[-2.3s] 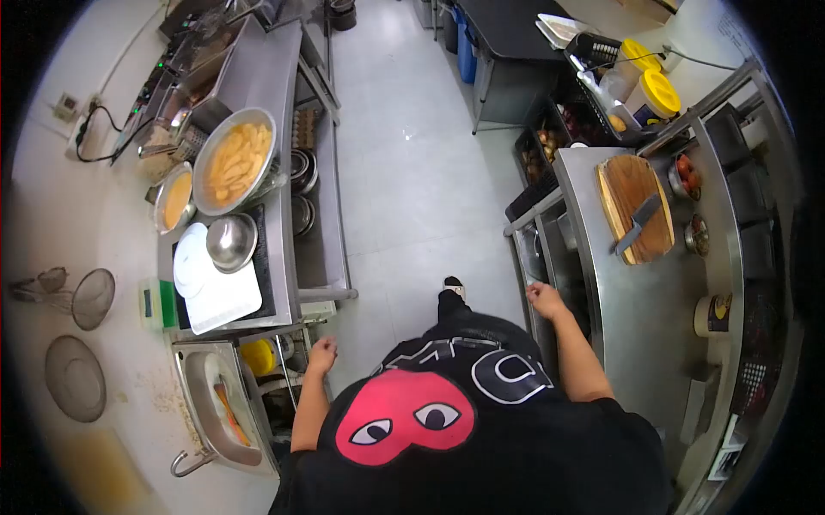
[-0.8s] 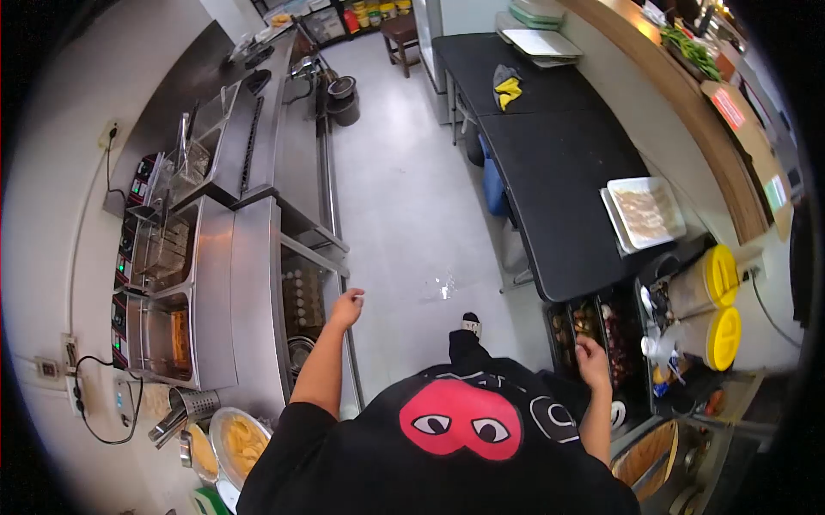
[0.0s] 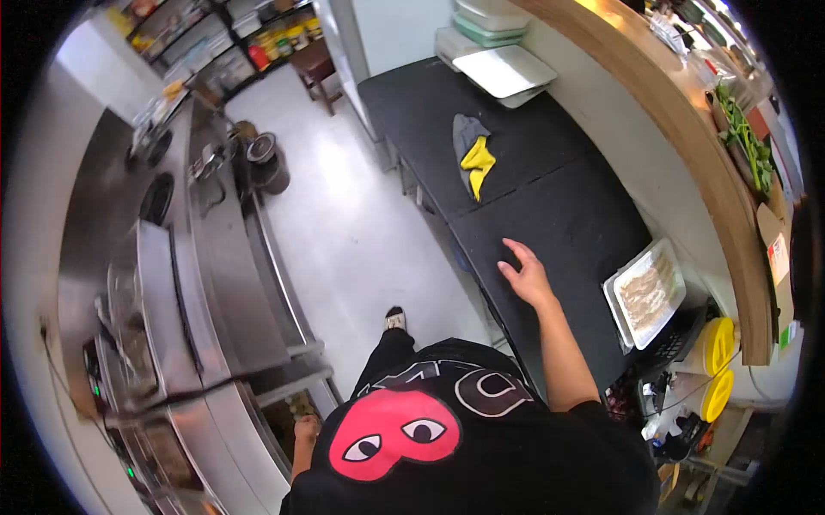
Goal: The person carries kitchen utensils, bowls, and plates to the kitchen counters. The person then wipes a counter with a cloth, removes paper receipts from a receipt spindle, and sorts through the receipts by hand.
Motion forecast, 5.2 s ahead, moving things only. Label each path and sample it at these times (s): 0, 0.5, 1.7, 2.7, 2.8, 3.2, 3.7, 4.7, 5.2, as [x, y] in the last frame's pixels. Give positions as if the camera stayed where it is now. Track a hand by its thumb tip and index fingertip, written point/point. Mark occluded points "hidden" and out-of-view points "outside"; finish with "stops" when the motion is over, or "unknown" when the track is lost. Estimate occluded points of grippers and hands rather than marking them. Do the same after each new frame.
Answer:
yellow and gray cloth: [473, 157] [471, 153] [584, 289] [502, 222] [504, 197] [553, 194] [561, 240] [560, 238] [561, 197]
metal receipt spindle: hidden hidden hidden [679, 37] [679, 37] [679, 37] [681, 40] [652, 28] [538, 26]
stack of white paper receipts: hidden hidden hidden [674, 40] [674, 40] [674, 40] [678, 45] [640, 17] [537, 25]
left hand: [313, 416]/[315, 415] [280, 229]/[281, 224] [398, 158]/[410, 120] [416, 147]/[425, 127] [449, 152]/[474, 120] [544, 111]/[562, 101] [672, 25]/[674, 27] [642, 4]/[643, 8] outside/[540, 6]
right hand: [501, 265]/[507, 241] [472, 159]/[493, 140] [573, 299]/[578, 293] [503, 230]/[509, 218] [513, 188]/[517, 181] [537, 200]/[543, 192] [537, 252]/[549, 245] [532, 251]/[546, 244] [556, 178]/[566, 178]

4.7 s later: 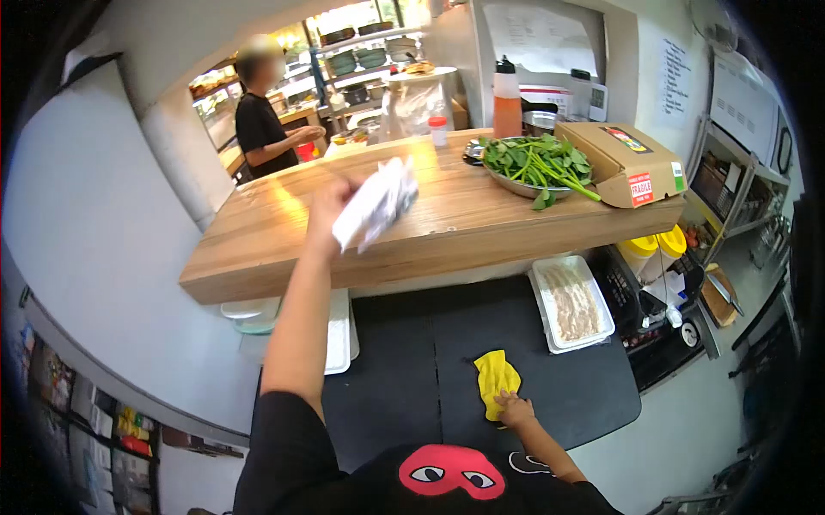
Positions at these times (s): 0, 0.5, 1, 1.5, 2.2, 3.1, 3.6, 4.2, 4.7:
metal receipt spindle: [397, 206] [339, 355] [402, 381] [411, 392] [405, 383] [403, 391] [412, 398] [413, 426] [430, 439]
stack of white paper receipts: [376, 205] [331, 345] [386, 381] [400, 386] [402, 377] [403, 380] [395, 377] [395, 390] [353, 361]
left hand: [369, 193]/[371, 193] [292, 346]/[314, 329] [371, 384]/[374, 375] [372, 393]/[381, 374] [402, 401]/[395, 382] [394, 397]/[394, 386] [383, 394]/[380, 384] [382, 404]/[380, 396] [343, 383]/[335, 368]
right hand: [499, 415]/[497, 398] [466, 393]/[469, 382] [396, 406]/[407, 364] [418, 398]/[417, 369] [423, 389]/[427, 372] [411, 392]/[419, 376] [419, 396]/[422, 376] [399, 415]/[398, 423] [418, 440]/[418, 447]

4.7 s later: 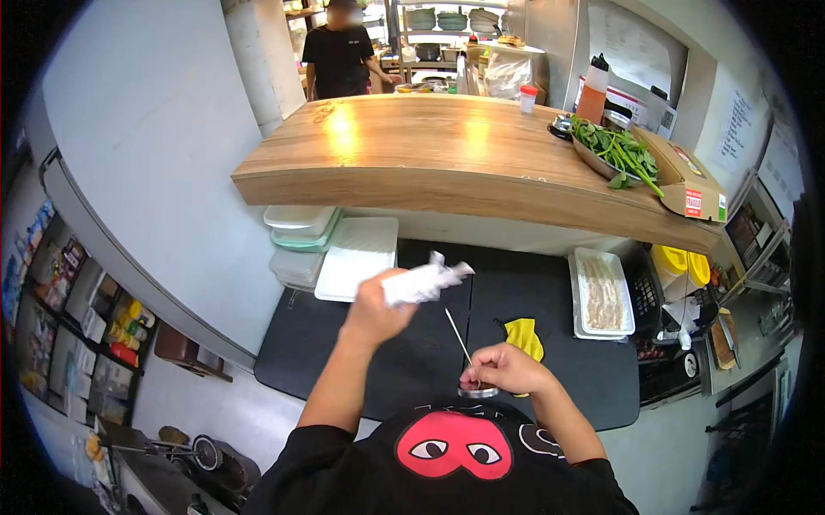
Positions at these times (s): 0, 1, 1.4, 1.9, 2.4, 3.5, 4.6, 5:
yellow and gray cloth: [523, 341] [523, 341] [523, 341] [523, 341] [523, 358] [536, 357] stops
metal receipt spindle: [474, 380] [462, 118] [462, 114] [472, 118] [484, 122] hidden hidden hidden
stack of white paper receipts: [425, 279] [250, 313] [262, 311] [261, 328] [317, 319] [483, 344] [481, 349] [458, 364]
left hand: [416, 298]/[413, 280] [252, 318]/[248, 311] [264, 317]/[259, 310] [263, 329]/[258, 319] [319, 325]/[310, 310] [454, 365]/[477, 351] [468, 349]/[470, 337] [457, 369]/[448, 351]
right hand: [471, 375]/[469, 383] [462, 113]/[465, 113] [463, 103]/[470, 89] [539, 292]/[545, 272] [534, 361]/[537, 366] [490, 346]/[480, 333] [491, 348]/[492, 334] [469, 358]/[461, 353]

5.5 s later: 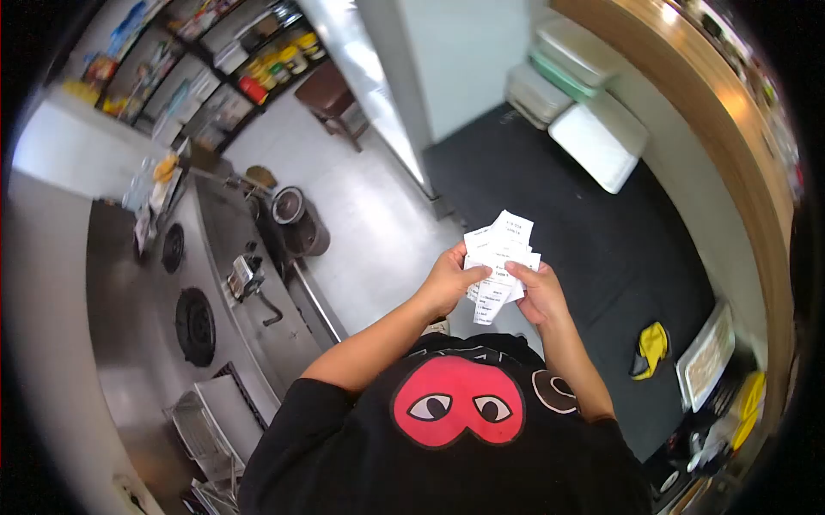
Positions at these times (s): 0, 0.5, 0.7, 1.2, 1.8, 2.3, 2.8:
stack of white paper receipts: [499, 264] [320, 227] [296, 180] [235, 119] [233, 64] [197, 70] [145, 121]
left hand: [488, 270]/[489, 244] [304, 195]/[287, 178] [280, 159]/[271, 149] [218, 111]/[217, 115] [189, 97]/[191, 96] [176, 120]/[177, 121] [145, 142]/[146, 142]
right hand: [509, 263]/[504, 254] [319, 222]/[318, 219] [296, 183]/[296, 184] [238, 123]/[238, 126] [233, 60]/[236, 61] [196, 67]/[197, 69] [145, 118]/[144, 122]

